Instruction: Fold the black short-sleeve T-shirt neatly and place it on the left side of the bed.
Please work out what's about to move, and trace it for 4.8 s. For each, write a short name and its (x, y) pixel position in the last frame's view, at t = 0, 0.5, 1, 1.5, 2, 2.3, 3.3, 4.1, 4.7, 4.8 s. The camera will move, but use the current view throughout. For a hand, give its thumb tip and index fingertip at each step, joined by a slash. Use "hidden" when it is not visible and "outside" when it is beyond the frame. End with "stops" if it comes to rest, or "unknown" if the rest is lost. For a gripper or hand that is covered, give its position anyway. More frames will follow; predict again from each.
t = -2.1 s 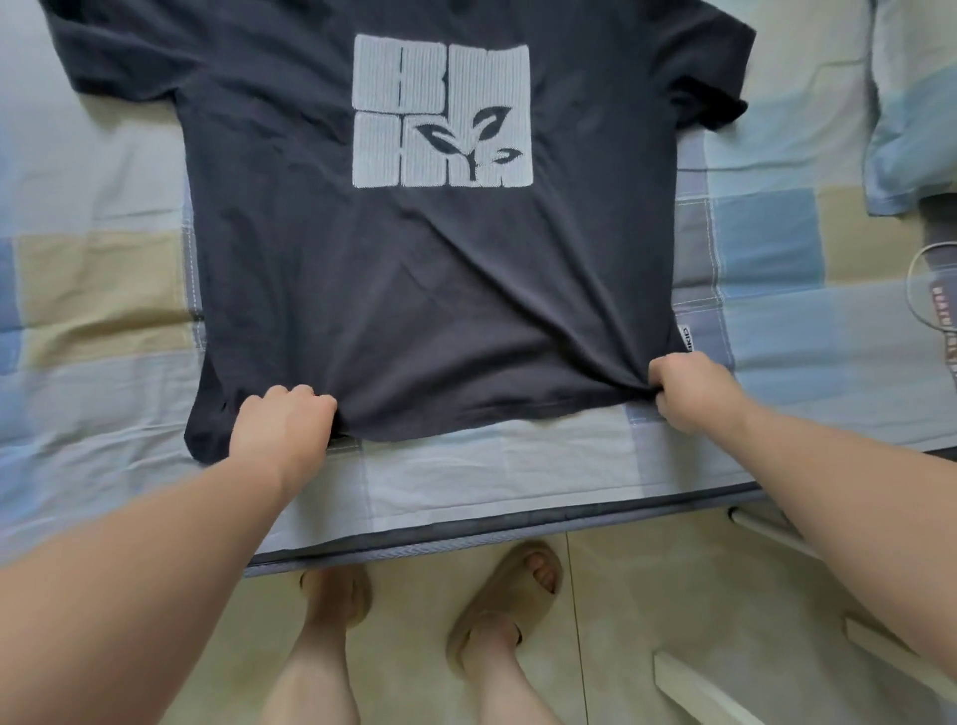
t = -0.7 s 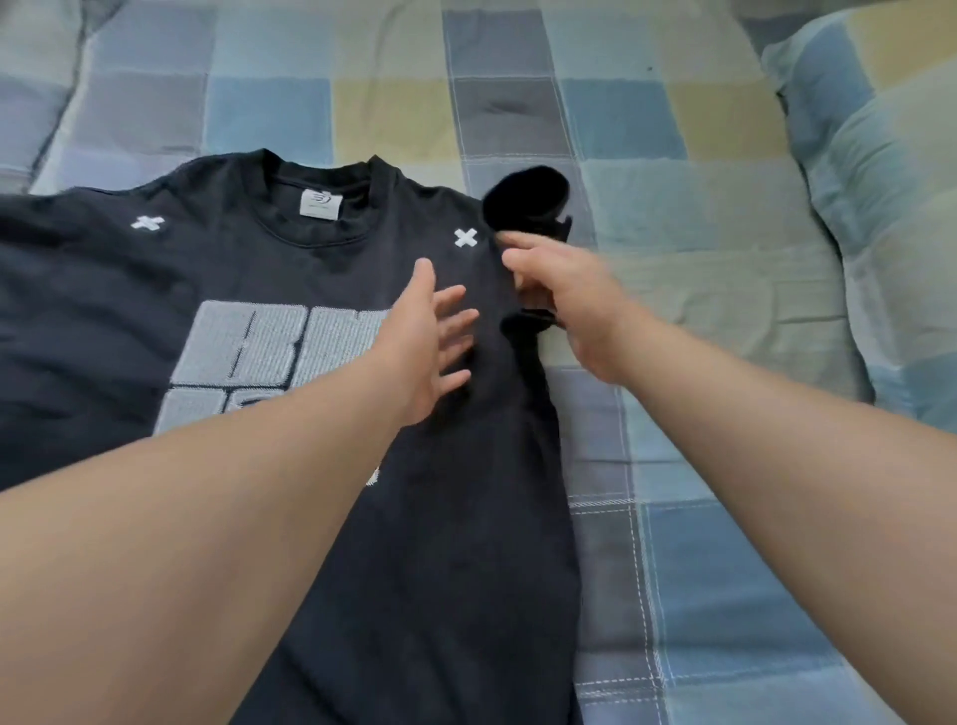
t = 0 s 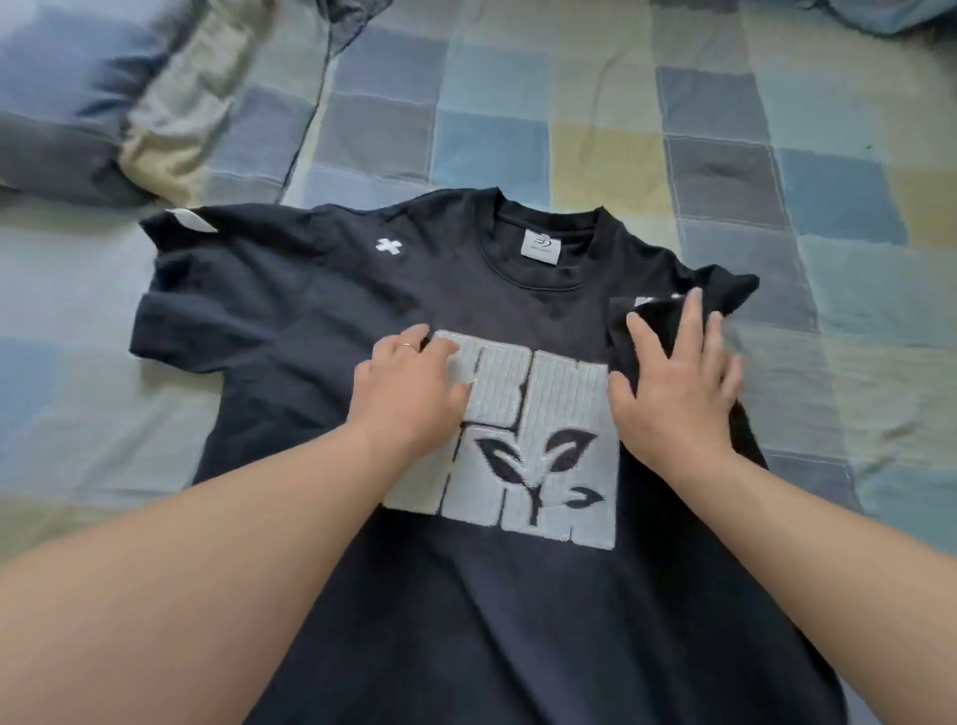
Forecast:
black short-sleeve T-shirt: (501, 501) (429, 456) (426, 484) (497, 494) (488, 508) (488, 508) (476, 598) hidden outside outside
left hand: (459, 374)/(452, 336) (195, 288)/(126, 269) (315, 254)/(324, 224) (376, 361)/(363, 300) outside/(365, 610) outside/(259, 715) outside unknown
right hand: (622, 371)/(635, 313) (276, 355)/(285, 305) (396, 238)/(409, 221) (450, 368)/(485, 321) (557, 712)/(593, 622) outside outside unknown

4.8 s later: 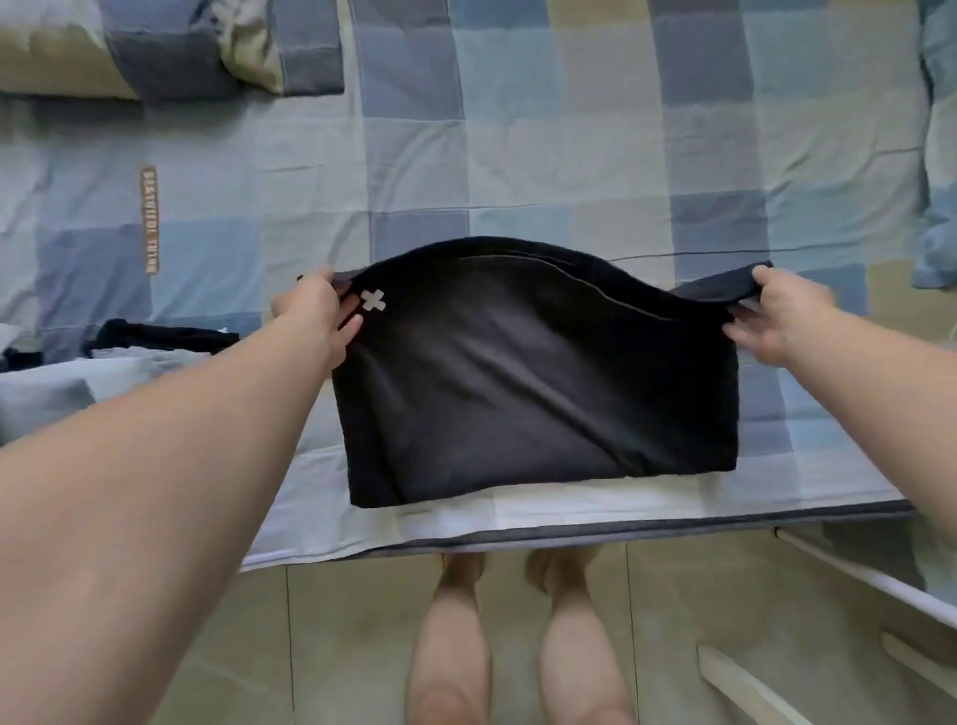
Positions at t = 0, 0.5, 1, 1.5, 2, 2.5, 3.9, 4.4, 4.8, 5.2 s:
black short-sleeve T-shirt: (538, 374) (543, 361) (540, 359) (537, 362) (530, 360) (535, 406) (521, 324) (556, 312) (611, 297) (606, 307)
left hand: (334, 274)/(341, 274) (463, 399)/(456, 352) (390, 393)/(343, 387) (388, 389)/(368, 394) (404, 451)/(403, 459) (412, 504)/(404, 502) (381, 345)/(324, 355) (467, 297)/(439, 298) (691, 282)/(673, 282) (617, 298)/(604, 261)
right hand: (743, 271)/(748, 273) (538, 382)/(539, 341) (536, 392)/(525, 344) (613, 382)/(624, 339) (681, 431)/(698, 448) (710, 474)/(716, 477) (544, 347)/(555, 307) (581, 292)/(574, 300) (764, 273)/(730, 285) (675, 303)/(672, 260)

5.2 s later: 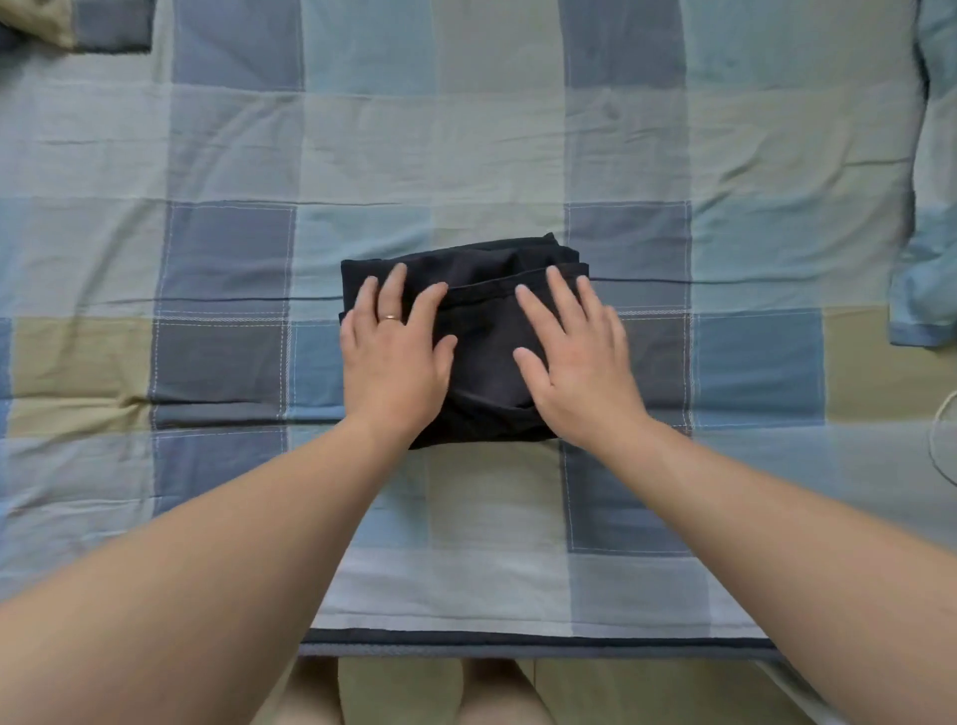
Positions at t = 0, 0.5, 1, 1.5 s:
black short-sleeve T-shirt: (471, 341) (467, 346) (263, 324) outside
left hand: (449, 333)/(435, 282) (397, 322)/(357, 327) (86, 299)/(112, 322) outside
right hand: (519, 346)/(523, 286) (520, 321)/(597, 285) (352, 242)/(387, 236) outside

